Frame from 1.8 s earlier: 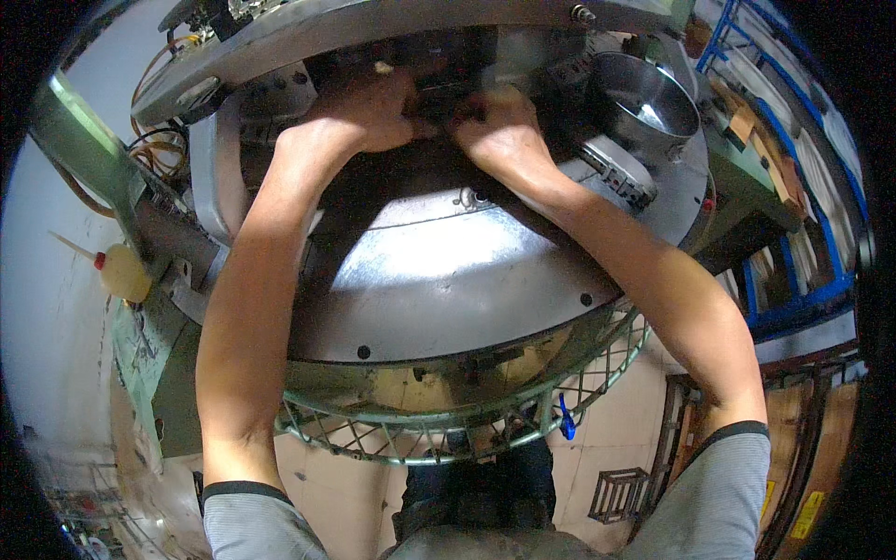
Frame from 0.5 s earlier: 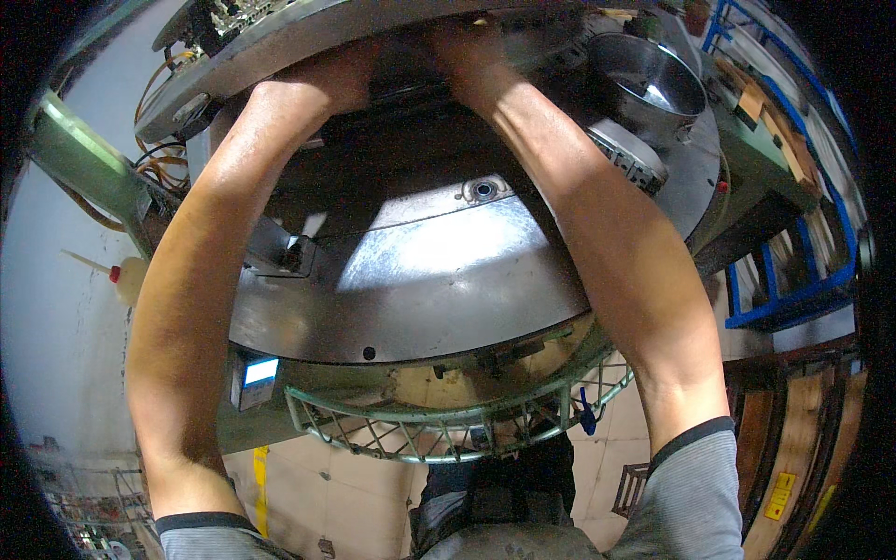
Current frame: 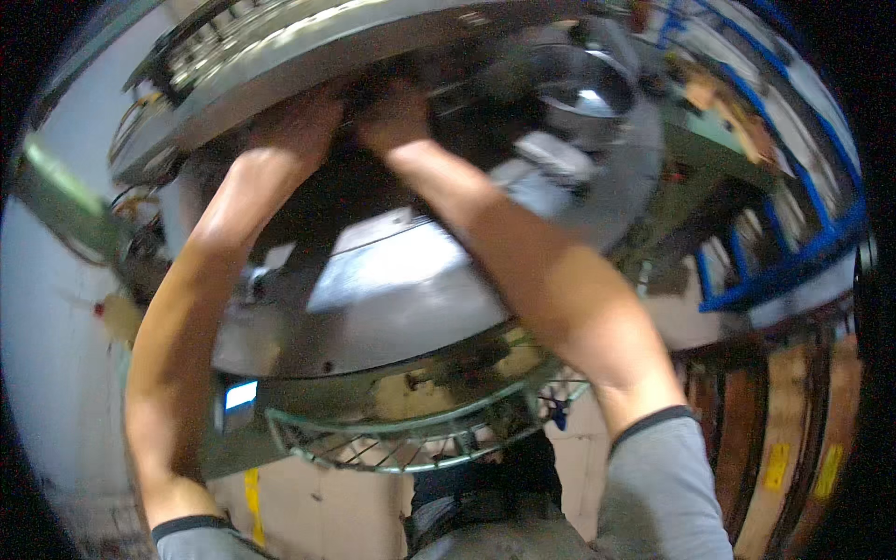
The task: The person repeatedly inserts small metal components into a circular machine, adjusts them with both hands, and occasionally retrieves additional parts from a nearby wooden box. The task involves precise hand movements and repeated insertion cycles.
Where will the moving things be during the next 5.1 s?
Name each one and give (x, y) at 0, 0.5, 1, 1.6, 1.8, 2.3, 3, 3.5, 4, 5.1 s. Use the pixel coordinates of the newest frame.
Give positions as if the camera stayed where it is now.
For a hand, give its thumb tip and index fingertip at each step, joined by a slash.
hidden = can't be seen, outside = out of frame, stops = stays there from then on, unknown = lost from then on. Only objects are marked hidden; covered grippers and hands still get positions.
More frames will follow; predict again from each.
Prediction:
brown paper needle packet: hidden (747, 93) (701, 72) (727, 67) (717, 74) (710, 78) (707, 81) (718, 87) (721, 91) hidden
bunch of thin metal knitting needles: hidden hidden hidden hidden hidden hidden hidden (734, 93) (717, 199) (517, 490)
left hand: (325, 102)/(334, 69) (319, 119)/(336, 93) (332, 162)/(337, 125) (701, 84)/(693, 55) (686, 75)/(685, 63) (695, 83)/(688, 61) (692, 91)/(683, 74) (724, 83)/(715, 77) (732, 216)/(722, 208) (467, 498)/(482, 475)
right hand: (347, 98)/(348, 85) (654, 102)/(645, 100) (689, 80)/(689, 80) (710, 59)/(702, 56) (706, 74)/(696, 70) (697, 77)/(691, 80) (714, 87)/(709, 84) (748, 91)/(745, 87) (718, 191)/(710, 189) (537, 421)/(505, 445)

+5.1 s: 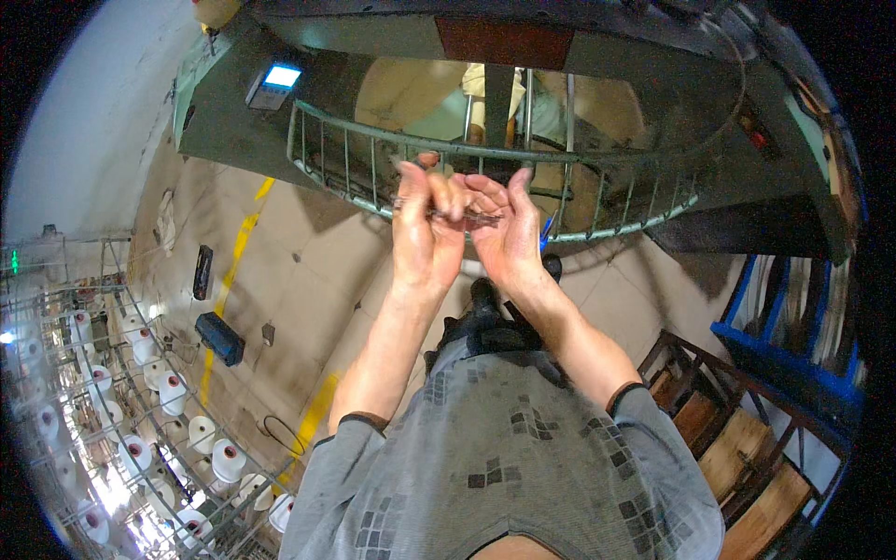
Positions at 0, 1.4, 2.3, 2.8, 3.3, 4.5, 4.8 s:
bunch of thin metal knitting needles: (459, 217) (466, 221) (472, 206) (471, 201) (470, 196) (507, 238) (507, 240)
left hand: (408, 164)/(435, 158) (443, 166)/(459, 141) (464, 196)/(445, 172) (465, 191)/(446, 172) (470, 192)/(455, 172) (515, 237)/(498, 186) (516, 243)/(498, 186)
right hand: (516, 172)/(475, 179) (494, 213)/(480, 220) (502, 225)/(499, 208) (510, 221)/(499, 205) (503, 220)/(499, 211) (516, 200)/(514, 187) (513, 209)/(511, 189)

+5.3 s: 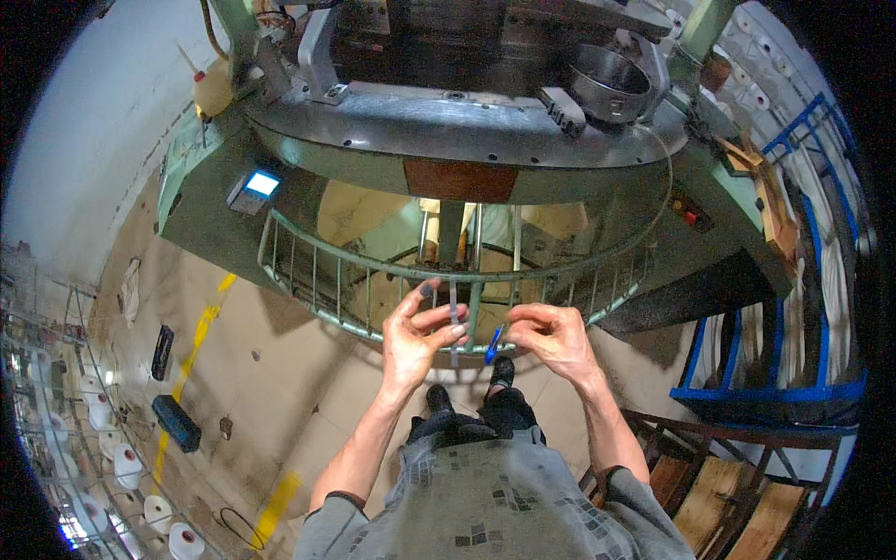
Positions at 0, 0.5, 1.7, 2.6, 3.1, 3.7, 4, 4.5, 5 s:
bunch of thin metal knitting needles: (454, 316) (500, 191) (470, 63) (480, 42) (471, 46) (472, 30) hidden hidden hidden
left hand: (460, 324)/(438, 280) (497, 223)/(477, 158) (462, 36)/(467, 29) (459, 28)/(464, 19) (464, 29)/(463, 18) (455, 33)/(459, 18) (452, 39)/(471, 26) (451, 43)/(474, 33) (454, 42)/(474, 35)
right hand: (510, 339)/(503, 312) (497, 217)/(492, 215) (462, 51)/(464, 58) (482, 34)/(481, 39) (466, 41)/(463, 46) (497, 45)/(492, 35) stops

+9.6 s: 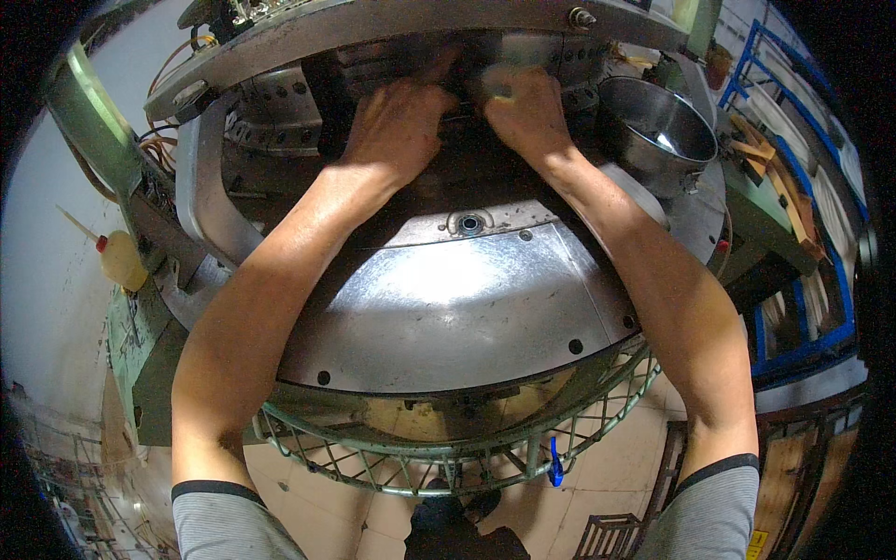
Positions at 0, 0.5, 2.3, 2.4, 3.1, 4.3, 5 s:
left hand: (422, 124)/(445, 107) (423, 122)/(448, 102) (416, 99)/(420, 89) (417, 100)/(423, 89) (418, 105)/(420, 99) (420, 51)/(427, 31) (431, 50)/(433, 36)
right hand: (489, 92)/(482, 85) (487, 93)/(481, 83) (470, 90)/(473, 83) (471, 93)/(474, 84) (475, 120)/(486, 109) (453, 104)/(467, 86) (444, 94)/(467, 75)

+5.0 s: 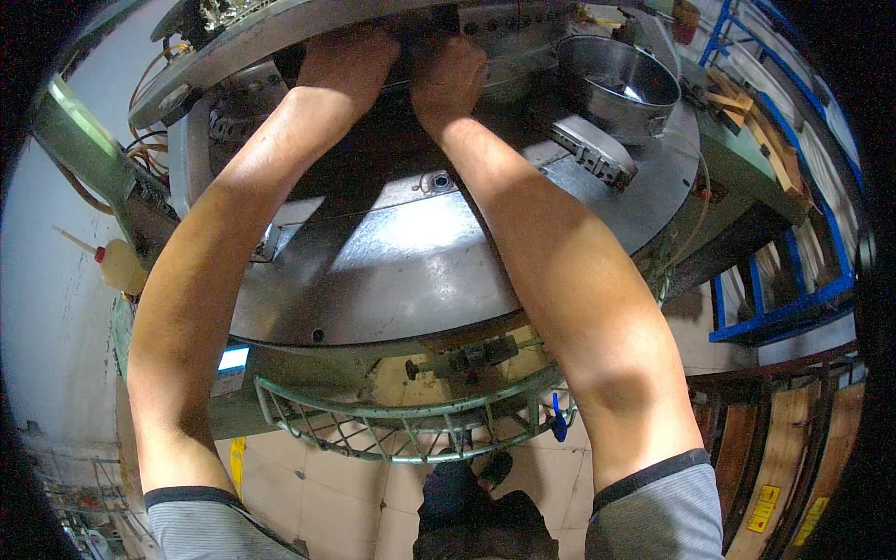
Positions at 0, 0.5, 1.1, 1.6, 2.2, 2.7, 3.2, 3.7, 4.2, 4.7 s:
left hand: (393, 30)/(394, 17) (377, 46)/(379, 36) (368, 68)/(375, 58) (354, 112)/(374, 74) (358, 105)/(370, 87) (362, 104)/(377, 80) (365, 106)/(375, 86) stops
right hand: (412, 69)/(433, 50) (420, 68)/(429, 54) (427, 78)/(433, 82) (419, 84)/(425, 84) (433, 72)/(445, 64) (429, 71)/(440, 68) (427, 70)/(439, 66) (429, 67)/(442, 64) (434, 68)/(440, 64) (437, 60)/(440, 63)

